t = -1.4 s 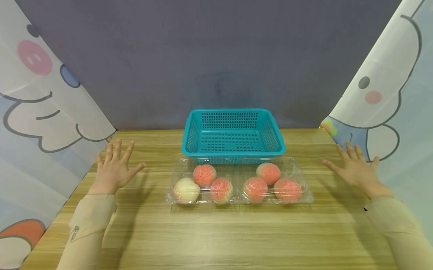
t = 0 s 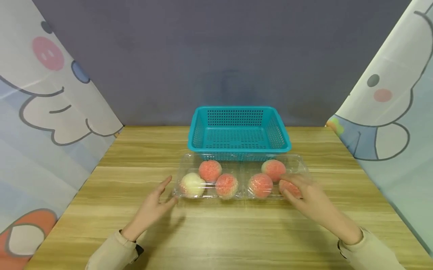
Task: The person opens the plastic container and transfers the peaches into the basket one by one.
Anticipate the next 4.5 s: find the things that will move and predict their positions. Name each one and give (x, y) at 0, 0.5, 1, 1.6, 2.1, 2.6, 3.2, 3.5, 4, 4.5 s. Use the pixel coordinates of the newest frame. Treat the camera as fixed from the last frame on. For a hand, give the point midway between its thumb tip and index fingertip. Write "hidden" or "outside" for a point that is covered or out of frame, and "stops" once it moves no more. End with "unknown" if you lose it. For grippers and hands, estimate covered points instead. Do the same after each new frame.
left hand: (170, 190) (179, 187) (180, 186) (181, 186) (182, 185) (183, 185) (182, 184) stops
right hand: (283, 186) (241, 189) (216, 191) (210, 191) (202, 190) (200, 191) (198, 192) stops

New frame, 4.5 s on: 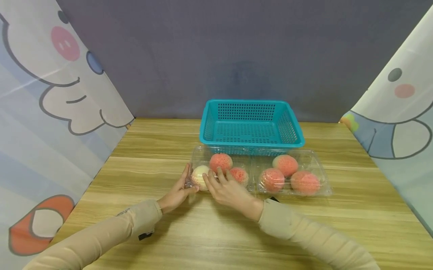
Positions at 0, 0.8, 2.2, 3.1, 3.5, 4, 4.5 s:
right hand: (207, 184) (206, 176) (235, 178) (235, 177) (236, 174) (234, 172) (235, 160)

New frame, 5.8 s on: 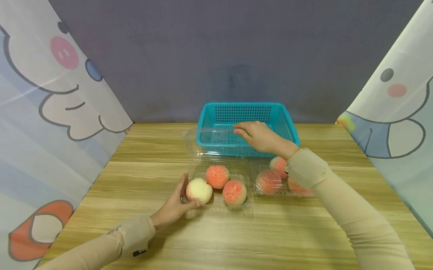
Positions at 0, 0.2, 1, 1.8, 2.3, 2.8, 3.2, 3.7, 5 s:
left hand: (188, 190) (189, 190) (189, 192) (189, 192) (189, 192) (174, 179) (170, 145) (192, 125) (198, 128)
right hand: (233, 130) (233, 129) (233, 126) (234, 132) (236, 134) (248, 147) (248, 184) (241, 202) (241, 195)

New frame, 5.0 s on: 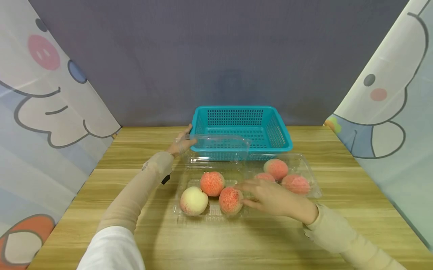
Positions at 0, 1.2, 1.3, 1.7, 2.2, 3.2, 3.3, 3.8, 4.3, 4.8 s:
pink-orange peach: (231, 201) (230, 200) (229, 200) (229, 198) (229, 196) (236, 187) (239, 184) (256, 176) (271, 167) (280, 154)
right hand: (237, 199) (224, 211) (225, 211) (226, 212) (226, 209) (229, 196) (232, 194) (251, 186) (268, 180) (277, 165)

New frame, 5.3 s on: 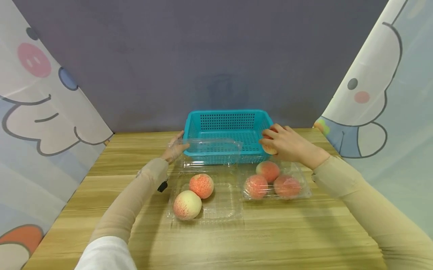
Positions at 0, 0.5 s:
pink-orange peach: (271, 143) (264, 135)
right hand: (267, 153) (259, 143)

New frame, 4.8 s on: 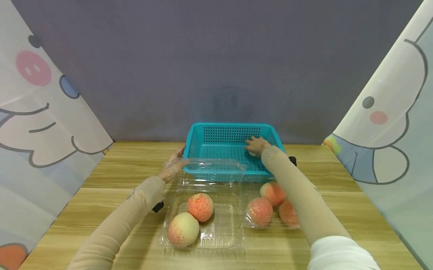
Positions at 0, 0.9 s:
right hand: (252, 154) (248, 145)

